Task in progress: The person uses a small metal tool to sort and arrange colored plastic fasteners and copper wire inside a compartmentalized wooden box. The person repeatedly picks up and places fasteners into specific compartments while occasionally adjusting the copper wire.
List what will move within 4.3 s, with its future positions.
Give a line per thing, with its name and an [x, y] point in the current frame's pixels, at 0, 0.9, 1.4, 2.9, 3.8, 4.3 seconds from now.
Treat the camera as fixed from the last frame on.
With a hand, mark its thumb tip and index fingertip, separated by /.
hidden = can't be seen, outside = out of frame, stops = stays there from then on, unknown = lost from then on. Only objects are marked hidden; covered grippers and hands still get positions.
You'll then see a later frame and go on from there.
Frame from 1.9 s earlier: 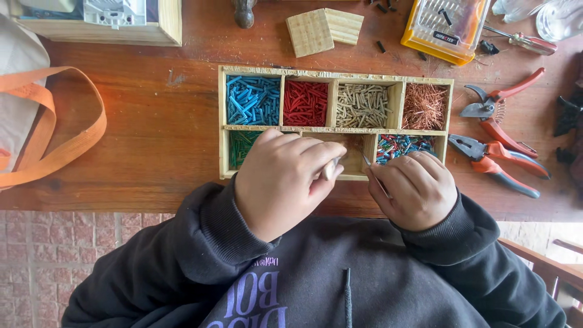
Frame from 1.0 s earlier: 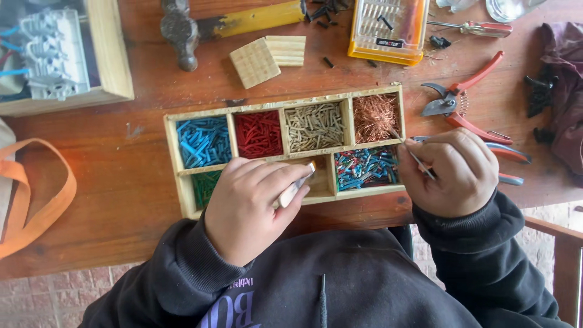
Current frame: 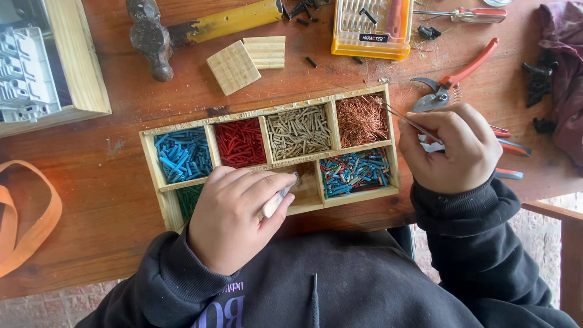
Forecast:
small flat paintbrush with pale handle: [281, 195] [286, 186] [292, 198] [296, 196] [291, 192] [292, 192]
metal tweezers: [412, 124] [342, 188] [333, 198] [312, 197] [322, 181] [325, 180]
right hand: [405, 113]/[412, 121] [337, 189]/[340, 182] [323, 199]/[331, 194] [319, 205]/[321, 207] [329, 190]/[332, 184] [322, 184]/[315, 183]

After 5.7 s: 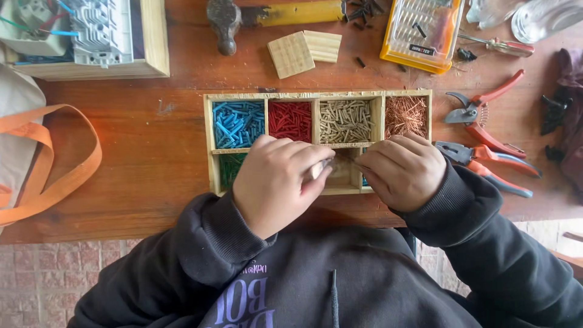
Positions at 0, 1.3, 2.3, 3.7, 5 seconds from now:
small flat paintbrush with pale handle: [320, 168] [332, 179] [428, 80] stops
metal tweezers: [359, 166] [450, 138] [462, 136] [457, 131] [441, 135]
left hand: [327, 169]/[334, 154] [341, 182]/[343, 172] [440, 94]/[431, 94] [430, 97]/[421, 97] [435, 95]/[424, 98]
right hand: [359, 166]/[363, 162] [436, 128]/[440, 128] [446, 126]/[453, 127] [446, 123]/[451, 124] [427, 125]/[430, 129]

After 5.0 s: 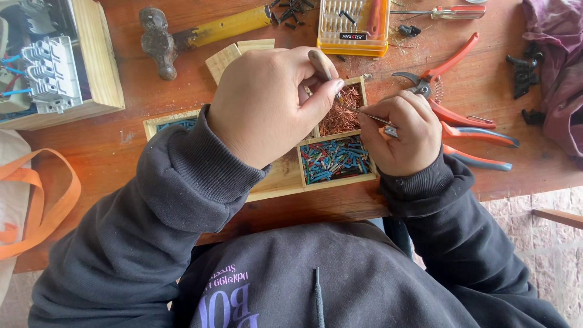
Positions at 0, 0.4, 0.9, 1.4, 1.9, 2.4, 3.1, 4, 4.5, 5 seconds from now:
small flat paintbrush with pale handle: [325, 71] [323, 69] [322, 70] [315, 66] [313, 65] [315, 66] [302, 98] [286, 116] [289, 112] [305, 124]
metal tweezers: [380, 119] [388, 132] [391, 131] [390, 125] [389, 123] [388, 123] [384, 125] [379, 125] [387, 130] [413, 137]
left hand: [339, 83]/[333, 88] [332, 79]/[326, 86] [332, 81]/[325, 88] [329, 69]/[308, 87] [325, 66]/[308, 90] [328, 69]/[308, 90] [313, 107]/[310, 112] [286, 124]/[299, 110] [290, 116]/[302, 106] [319, 127]/[318, 126]
right hand: [364, 112]/[368, 115] [375, 120]/[383, 125] [374, 117]/[384, 128] [375, 117]/[381, 119] [373, 114]/[379, 121] [371, 114]/[379, 122] [374, 120]/[379, 122] [381, 124]/[379, 123] [384, 124]/[385, 126] [412, 134]/[415, 133]

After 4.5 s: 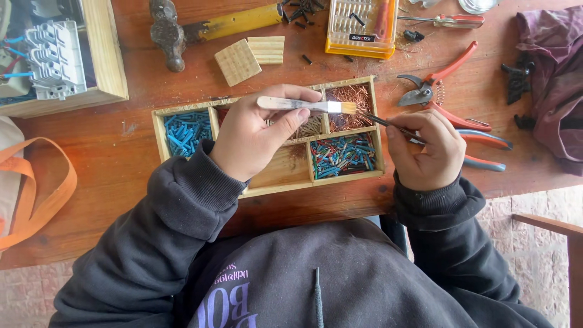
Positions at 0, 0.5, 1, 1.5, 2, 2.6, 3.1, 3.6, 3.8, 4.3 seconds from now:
small flat paintbrush with pale handle: [305, 106] [323, 117] [365, 165] [316, 172] [316, 169] [309, 164] [308, 174] [315, 169] [312, 171] [307, 169]
metal tweezers: [395, 128] [415, 137] hidden hidden hidden hidden hidden hidden hidden hidden
left hand: [307, 110]/[319, 101] [337, 121]/[335, 120] [337, 135]/[330, 153] [208, 138]/[209, 129] [216, 148]/[220, 139] [220, 151]/[221, 139] [216, 148]/[221, 139] [219, 149]/[221, 139] stops
right hand: [393, 123]/[393, 124] [415, 134]/[418, 134] [358, 155]/[362, 132] [326, 189]/[321, 181] [317, 183]/[313, 174] [311, 190]/[308, 179] [308, 201]/[303, 189] [324, 186]/[314, 175] [314, 183]/[307, 177] [314, 179]/[308, 173]

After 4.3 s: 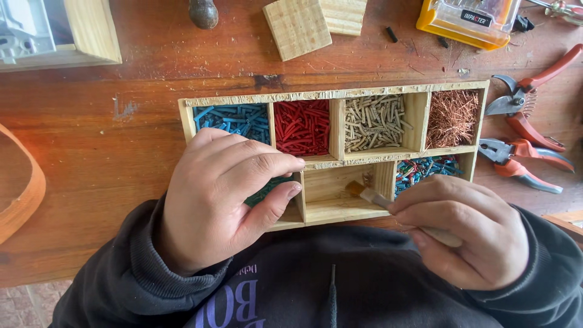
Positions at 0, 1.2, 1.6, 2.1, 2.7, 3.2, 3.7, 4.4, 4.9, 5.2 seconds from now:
small flat paintbrush with pale handle: [401, 211] [401, 195] [371, 180] [344, 173] [344, 194] [343, 211] [355, 219] [344, 219] stops
metal tweezers: hidden hidden [446, 181] [486, 186] [438, 193] [379, 187] hidden hidden hidden hidden
left hand: [299, 183]/[298, 167] [390, 197]/[394, 188] [380, 182]/[378, 178] [360, 181]/[357, 177] [366, 203]/[343, 192] [358, 210]/[340, 206] [372, 215]/[356, 209] [359, 217]/[340, 217] stops
right hand: [414, 230]/[402, 218] [413, 227]/[412, 199] [464, 183]/[466, 179] [480, 193]/[491, 195] [423, 194]/[410, 190] [395, 190]/[377, 186] [387, 192]/[372, 191] [375, 179]/[376, 187] [382, 185]/[388, 190] [379, 187]/[385, 191]

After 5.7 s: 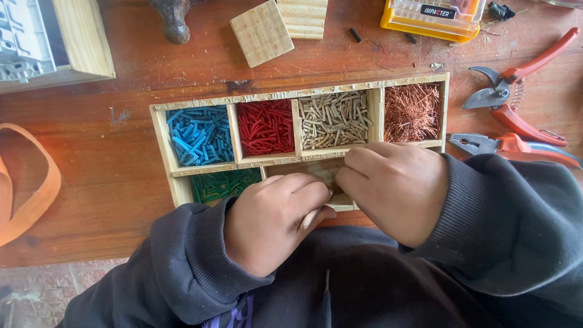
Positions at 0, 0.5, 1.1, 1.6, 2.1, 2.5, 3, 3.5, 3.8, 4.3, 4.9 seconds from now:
small flat paintbrush with pale handle: [313, 214] [311, 203] [308, 191] [298, 187] [298, 187] [307, 196] [322, 186] [311, 183] [332, 198] [329, 195] [330, 178]
metal tweezers: hidden hidden [365, 187] [372, 189] [465, 129] [467, 114] [471, 125] [449, 140] [439, 151] [423, 175] [393, 189]
pinch of copper wire strands: hidden [340, 185] [340, 193] [342, 192] [427, 134] [430, 104] hidden hidden hidden hidden hidden
left hand: [333, 211]/[316, 207] [327, 204]/[312, 199] [325, 199]/[318, 188] [323, 195]/[313, 183] [323, 195]/[305, 183] [326, 199]/[299, 199] [343, 190]/[322, 185] [332, 186]/[308, 186] [345, 188]/[326, 193] [344, 195]/[325, 191] [343, 182]/[327, 180]
right hand: [347, 185]/[358, 189] [356, 185]/[363, 190] [375, 183]/[370, 180] [389, 181]/[382, 181] [478, 122]/[479, 124] [489, 114]/[484, 111] [499, 130]/[496, 116] [477, 143]/[475, 130] [471, 155]/[460, 144] [449, 176]/[442, 169] [419, 199]/[410, 188]

